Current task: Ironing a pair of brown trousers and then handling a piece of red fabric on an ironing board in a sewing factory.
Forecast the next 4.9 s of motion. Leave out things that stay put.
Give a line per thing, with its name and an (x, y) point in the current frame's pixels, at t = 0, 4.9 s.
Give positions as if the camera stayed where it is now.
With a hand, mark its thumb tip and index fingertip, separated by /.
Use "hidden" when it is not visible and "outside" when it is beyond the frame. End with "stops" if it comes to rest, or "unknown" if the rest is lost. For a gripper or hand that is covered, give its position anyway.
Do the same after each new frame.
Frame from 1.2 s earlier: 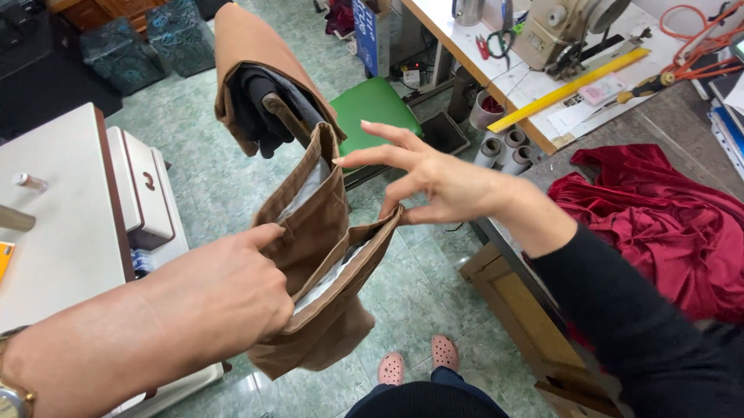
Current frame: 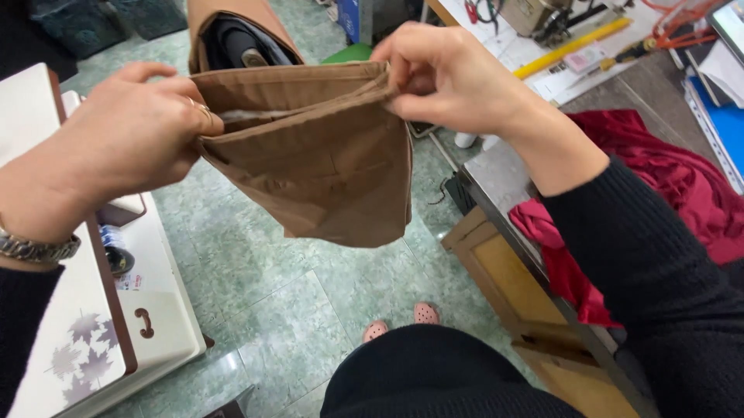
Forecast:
brown trousers: (320, 157) outside
left hand: (187, 144)/(219, 141) outside

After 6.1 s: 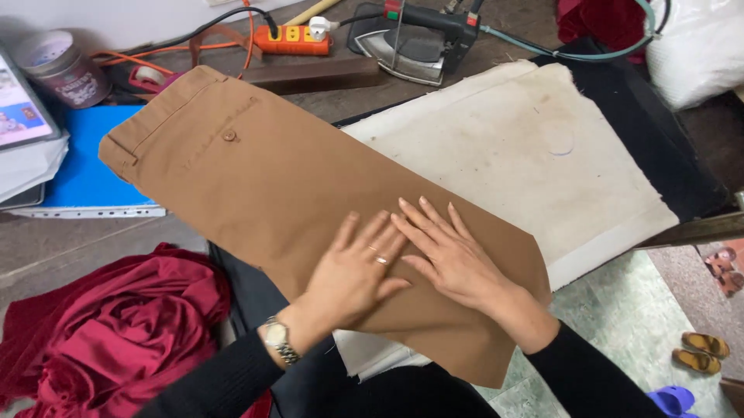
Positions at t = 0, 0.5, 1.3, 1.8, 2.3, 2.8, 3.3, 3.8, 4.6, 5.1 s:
brown trousers: (320, 215) (327, 218) (326, 215) (325, 212) (338, 220) (336, 222) (331, 217) (308, 204) (316, 228) (274, 406)
steam iron: (416, 44) (416, 44) (413, 46) (465, 58) (543, 217) (479, 250) (490, 100) (424, 70) (419, 78) (419, 78)
right hand: (409, 256)/(397, 214) (431, 193)/(419, 164) (404, 28)/(418, 19) (459, 46)/(474, 50) (553, 164)/(595, 203) (467, 228)/(507, 239) (467, 64)/(492, 87) (405, 33)/(431, 56) (271, 120)/(288, 117) (410, 93)/(335, 62)

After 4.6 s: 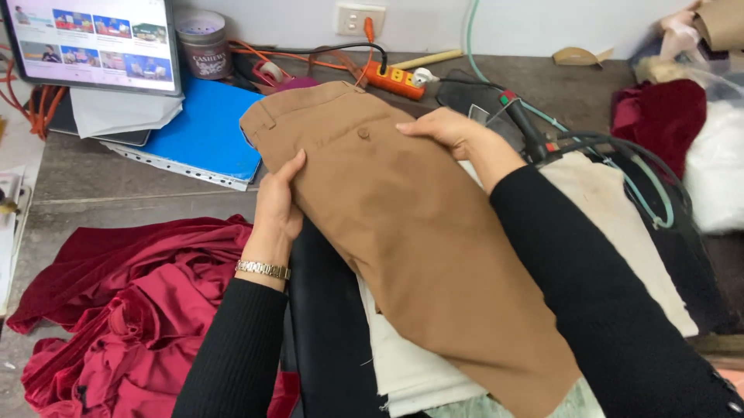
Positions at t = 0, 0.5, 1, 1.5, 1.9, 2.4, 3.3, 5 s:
brown trousers: (407, 232) (474, 337) hidden hidden hidden hidden hidden hidden
left hand: (306, 143)/(300, 146) (289, 385)/(282, 269) unknown
right hand: (398, 132)/(408, 134) (668, 128)/(594, 97) unknown

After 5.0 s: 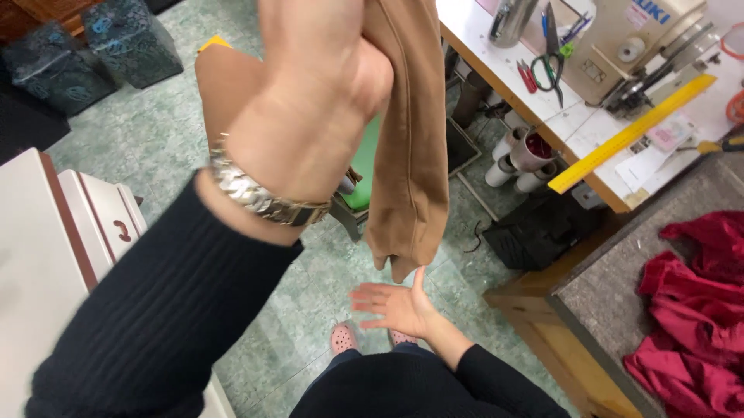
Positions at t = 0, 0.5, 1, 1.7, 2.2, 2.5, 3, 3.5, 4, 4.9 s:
brown trousers: hidden (340, 70) (122, 36) (254, 155) (101, 83) (182, 125) (266, 136) (256, 118) (277, 135) (278, 126)
right hand: (427, 263)/(359, 286) (424, 180)/(411, 187) (395, 50)/(387, 40) (354, 134)/(354, 138) (327, 24)/(354, 12) (350, 92)/(358, 83) (369, 149)/(366, 151) (348, 140)/(341, 149) (347, 162)/(339, 168) (352, 155)/(338, 160)

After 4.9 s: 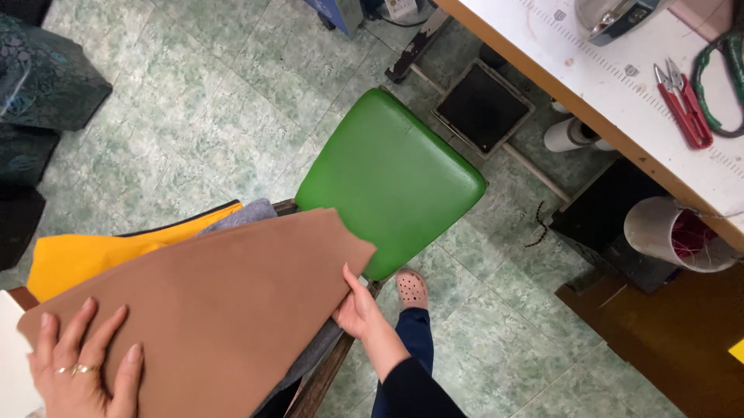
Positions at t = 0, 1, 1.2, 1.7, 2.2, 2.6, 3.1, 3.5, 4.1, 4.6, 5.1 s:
brown trousers: (215, 319) (128, 407) (100, 415) (101, 412) (101, 406) (109, 410) (174, 373) outside (96, 405) outside outside
left hand: (136, 350)/(115, 314) (48, 333)/(53, 324) (40, 338)/(34, 331) (53, 335)/(50, 314) (68, 309)/(72, 299) (55, 308)/(65, 301) (69, 310)/(111, 295) outside/(61, 359) (35, 329)/(27, 331) outside outside/(7, 365)
right hand: (345, 267)/(328, 267) outside outside outside outside outside outside/(232, 407) outside outside outside outside

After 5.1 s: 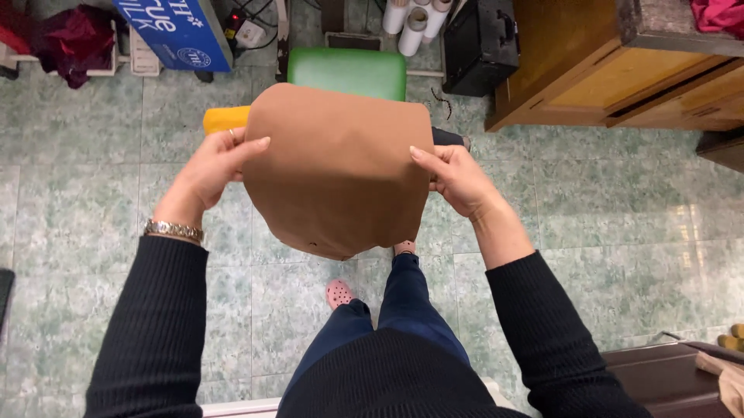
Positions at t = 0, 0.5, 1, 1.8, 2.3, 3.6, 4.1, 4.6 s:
brown trousers: (337, 168) (339, 168) (339, 164) (363, 114) hidden hidden hidden hidden
left hand: (275, 144)/(275, 144) (262, 110)/(262, 113) (245, 102)/(242, 81) (453, 104)/(454, 95) (494, 122)/(480, 116) outside outside outside
right hand: (405, 152)/(402, 160) (416, 115)/(427, 106) (425, 119)/(433, 101) (537, 171)/(551, 187) (686, 161)/(664, 169) outside unknown

